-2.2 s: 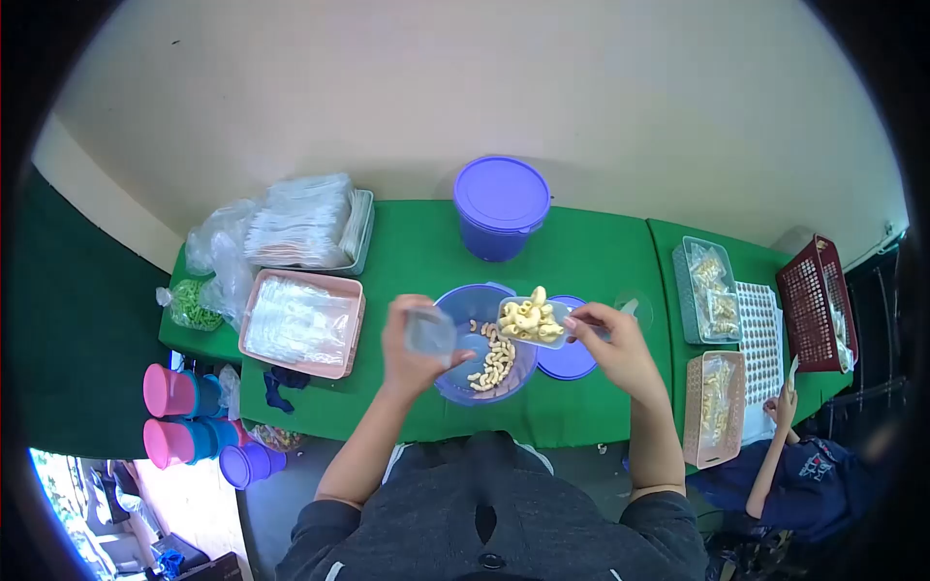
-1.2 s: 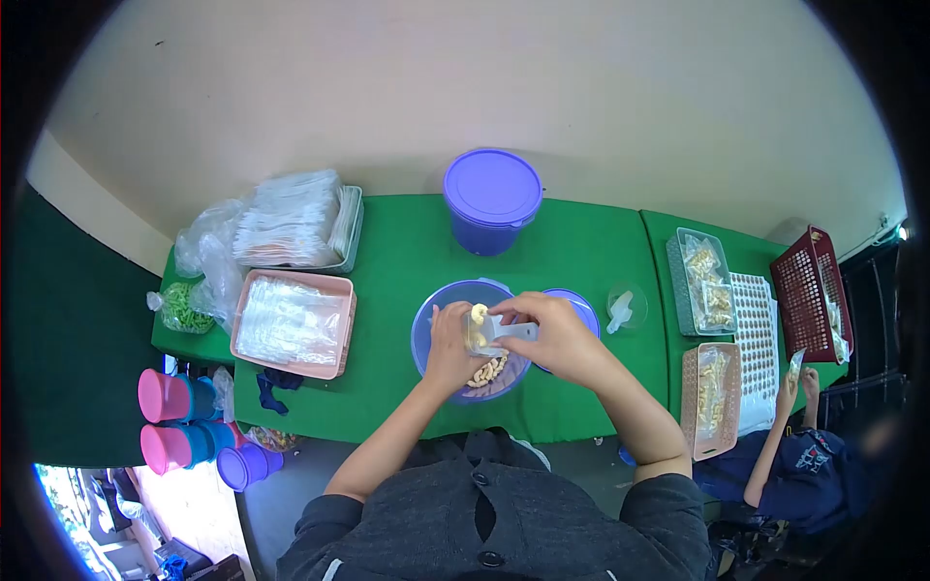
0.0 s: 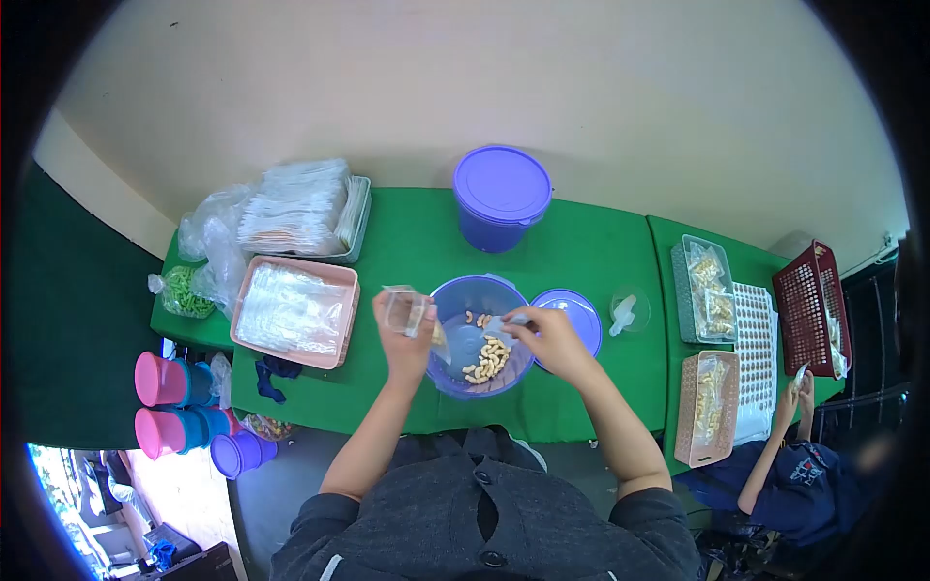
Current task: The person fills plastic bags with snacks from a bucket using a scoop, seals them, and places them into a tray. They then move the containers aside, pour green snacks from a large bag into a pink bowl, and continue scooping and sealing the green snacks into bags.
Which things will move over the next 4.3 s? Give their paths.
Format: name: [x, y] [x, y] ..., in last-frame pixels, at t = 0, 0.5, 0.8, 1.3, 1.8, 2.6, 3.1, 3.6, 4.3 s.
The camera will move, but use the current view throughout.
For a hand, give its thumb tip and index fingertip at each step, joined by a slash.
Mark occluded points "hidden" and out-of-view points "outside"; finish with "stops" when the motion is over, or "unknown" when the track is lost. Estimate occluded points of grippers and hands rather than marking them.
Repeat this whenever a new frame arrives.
translucent plastic scoop: [501, 327] [490, 347] [472, 355] [482, 323] [508, 331] [470, 319] [449, 345] [484, 302] [469, 348]
clear zip bag: [413, 320] [363, 348] [371, 347] [383, 330] [460, 339] [379, 360] [368, 356] [376, 345] [392, 363]
left hand: [435, 311]/[403, 291] [396, 347]/[358, 326] [401, 349]/[366, 327] [408, 338]/[375, 311] [478, 353]/[453, 309] [336, 322]/[366, 289] [346, 333]/[358, 304] [415, 348]/[386, 294] [402, 324]/[402, 316]
right hand: [511, 328]/[511, 319] [488, 334]/[486, 337] [466, 340]/[465, 347] [527, 297]/[510, 302] [555, 334]/[541, 319] [473, 307]/[472, 310] [468, 317]/[461, 327] [539, 276]/[516, 279] [484, 333]/[480, 329]

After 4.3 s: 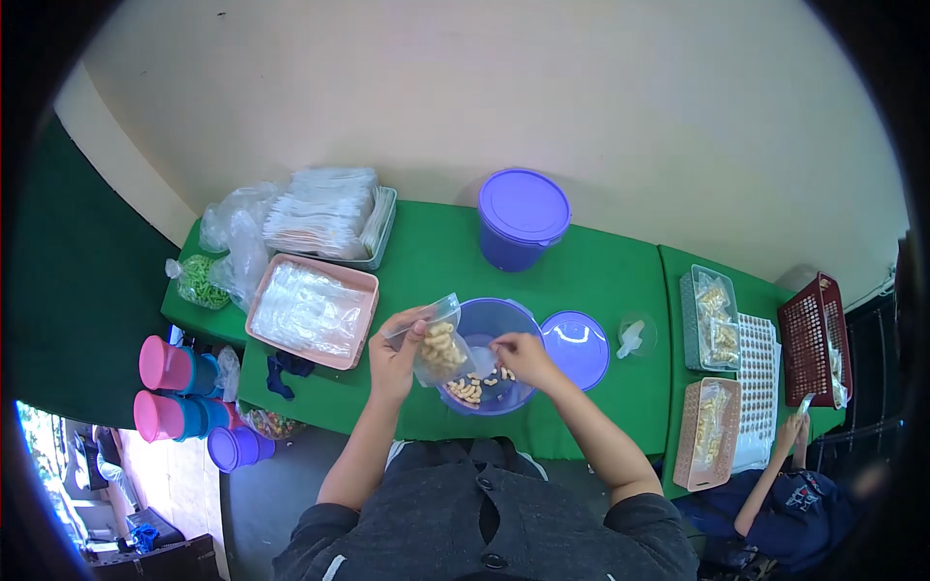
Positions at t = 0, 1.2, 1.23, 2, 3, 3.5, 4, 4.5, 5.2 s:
clear zip bag: [437, 344] [492, 414] [495, 414] [710, 410] [710, 426] stops
clear zip bag: hidden hidden hidden hidden [393, 334] [454, 342] [429, 386] [435, 406] [380, 352]
left hand: [429, 325]/[428, 318] [482, 387]/[492, 372] [485, 388]/[495, 374] [342, 334]/[320, 319] [415, 356]/[412, 352] [402, 384]/[319, 334] [467, 396]/[455, 370] [481, 411]/[442, 391] [407, 344]/[380, 330]
right hand: [499, 344]/[495, 341] [527, 398]/[524, 394] [536, 395]/[532, 392] [702, 425]/[711, 425] [439, 361]/[437, 348] [470, 378]/[485, 381] [466, 390]/[481, 393] [460, 353]/[439, 357] [492, 312]/[489, 329]

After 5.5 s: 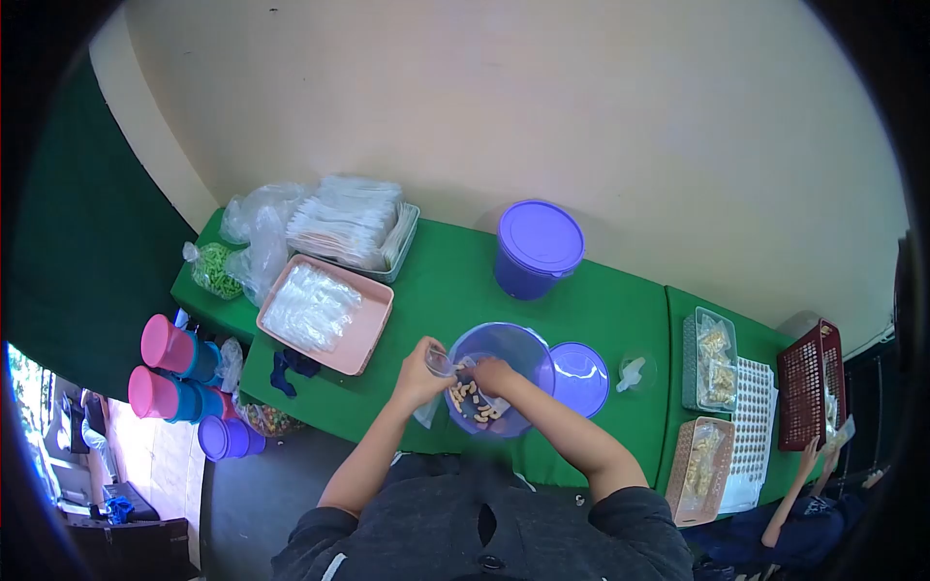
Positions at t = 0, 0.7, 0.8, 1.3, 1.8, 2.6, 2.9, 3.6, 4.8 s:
translucent plastic scoop: [485, 398] [465, 383] [462, 381] hidden hidden [501, 340] [523, 347] [516, 356] [479, 369]
clear zip bag: [436, 370] [442, 363] [444, 362] [463, 362] [464, 369] [422, 368] [431, 353] [493, 365] [445, 359]
purple plastic bucket: [498, 379] [492, 383] [490, 382] [502, 374] [507, 382] [484, 364] [488, 360] [488, 360] [499, 375]
left hand: [458, 376]/[440, 354] [460, 373]/[449, 348] [459, 375]/[451, 349] [481, 374]/[468, 347] [484, 379]/[466, 357] [440, 365]/[427, 346] [450, 358]/[432, 332] [501, 383]/[497, 342] [468, 368]/[466, 337]
right hand: [481, 382]/[470, 376] [481, 376]/[480, 366] [480, 383]/[478, 369] [511, 369]/[514, 367] [468, 376]/[457, 381] [527, 352]/[518, 368] [551, 347]/[552, 374] [515, 347]/[519, 329] [492, 387]/[485, 382]

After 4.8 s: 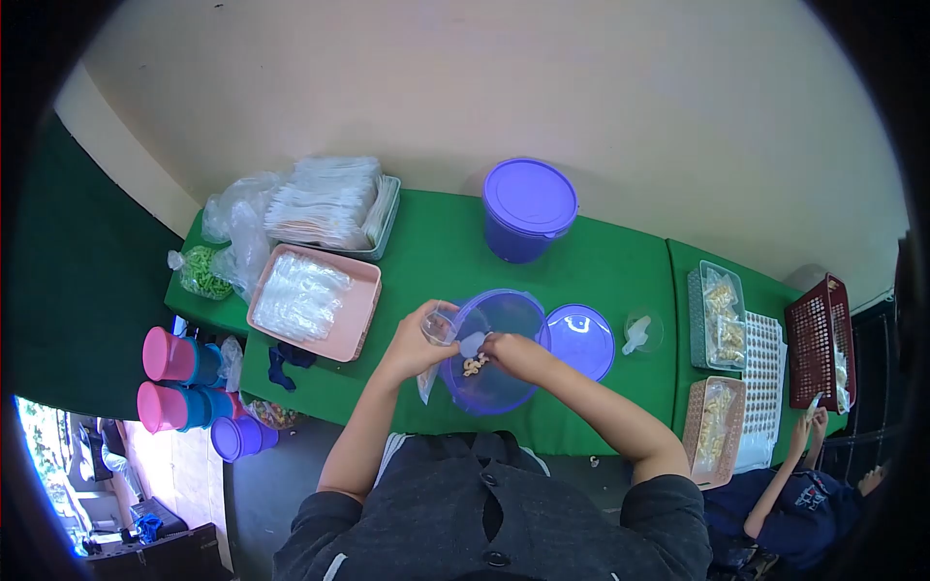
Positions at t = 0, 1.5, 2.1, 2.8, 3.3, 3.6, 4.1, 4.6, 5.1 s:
translucent plastic scoop: [474, 344] [481, 318] [500, 335] [545, 297] [674, 320] [647, 342] stops
clear zip bag: [434, 340] [422, 358] [439, 337] [453, 340] [422, 341] [425, 340] [482, 373] [479, 390] [498, 383]
purple plastic bucket: [494, 352] [489, 344] [479, 330] stops
left hand: [459, 347]/[455, 314] [443, 357]/[434, 328] [460, 349]/[437, 302] [470, 346]/[448, 315] [403, 318]/[418, 299] [409, 317]/[423, 297] [490, 367]/[481, 346] [479, 365]/[484, 362] [461, 355]/[473, 343]
right hand: [490, 362]/[482, 356] [498, 343]/[487, 344] [532, 334]/[533, 324] [604, 296]/[595, 278] [673, 340]/[671, 334] [653, 355]/[648, 353] [590, 337]/[589, 317] [491, 370]/[491, 359] [535, 375]/[524, 365]

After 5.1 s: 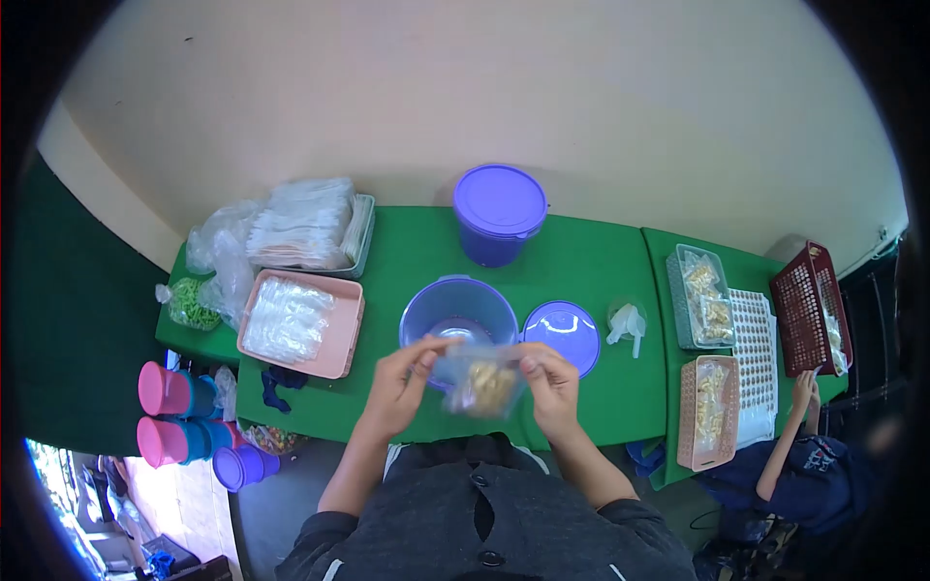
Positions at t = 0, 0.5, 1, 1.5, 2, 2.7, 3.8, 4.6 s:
clear zip bag: [481, 381] [505, 379] [528, 411] [706, 408] [711, 404] [711, 404] [711, 404] hidden
purple plastic bucket: [458, 331] [458, 331] [458, 331] [458, 331] [458, 331] [450, 339] [450, 344] [162, 499]
round purple lid: [561, 340] [561, 340] [561, 340] [561, 340] [561, 340] [552, 335] [452, 334] [159, 521]
left hand: [439, 355]/[451, 343] [503, 393]/[511, 376] [522, 405]/[536, 400] [401, 324]/[400, 309] [396, 334]/[388, 327] [407, 358]/[393, 350] [410, 356]/[398, 347] [195, 565]/[188, 560]
right hand: [513, 368]/[502, 359] [498, 380]/[520, 331] [557, 403]/[535, 399] [723, 397]/[714, 399] [688, 365]/[692, 360] [583, 360]/[600, 351] [474, 401]/[465, 383] [527, 211]/[526, 217]

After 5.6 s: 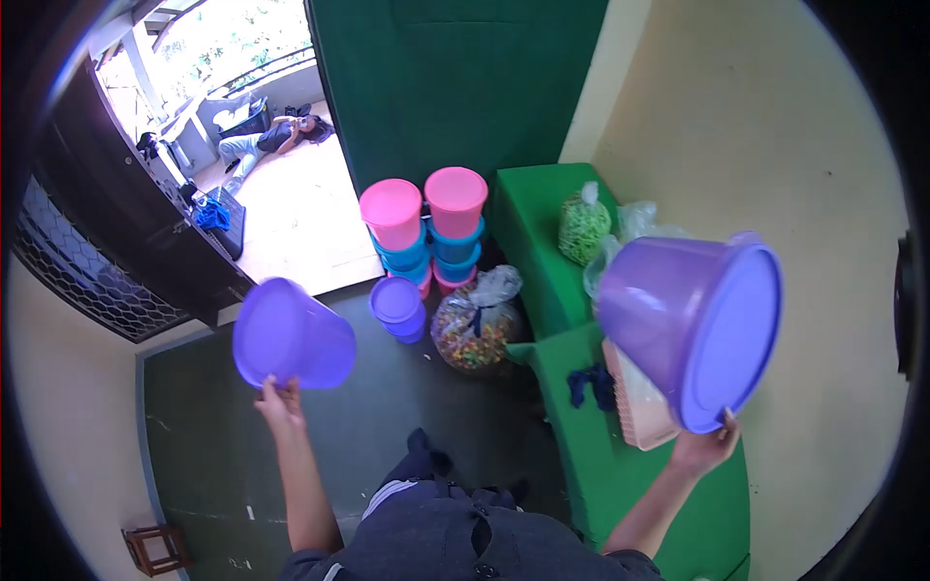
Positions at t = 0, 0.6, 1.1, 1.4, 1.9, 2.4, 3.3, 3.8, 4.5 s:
purple plastic bucket: [301, 337] [393, 296] stops
round purple lid: [269, 334] [393, 296] [383, 283] hidden hidden hidden hidden hidden hidden
purple bucket with lid: [693, 327] [474, 214] [394, 265] [389, 274] [387, 260] stops
pink plastic bucket: [456, 206] [456, 206] [456, 206] [456, 206] [460, 205] [482, 204] [636, 545] [699, 541] [695, 541]
round pink lid: [455, 189] [455, 189] [455, 189] [455, 189] [455, 190] [503, 190] [662, 546] [720, 542] [735, 553]
left hand: [274, 375]/[270, 376] [373, 314]/[360, 308] [378, 305]/[367, 303] [369, 295]/[365, 296] [340, 225]/[338, 220] [382, 216]/[388, 206] [665, 510]/[660, 507] [707, 532]/[701, 536] [704, 539]/[697, 543]
right hand: [729, 420]/[727, 401] [516, 246]/[528, 228] [419, 285]/[427, 277] [409, 282]/[418, 274] [469, 199]/[475, 208] [504, 213]/[509, 210] outside [706, 575]/[710, 576] [710, 571]/[724, 562]

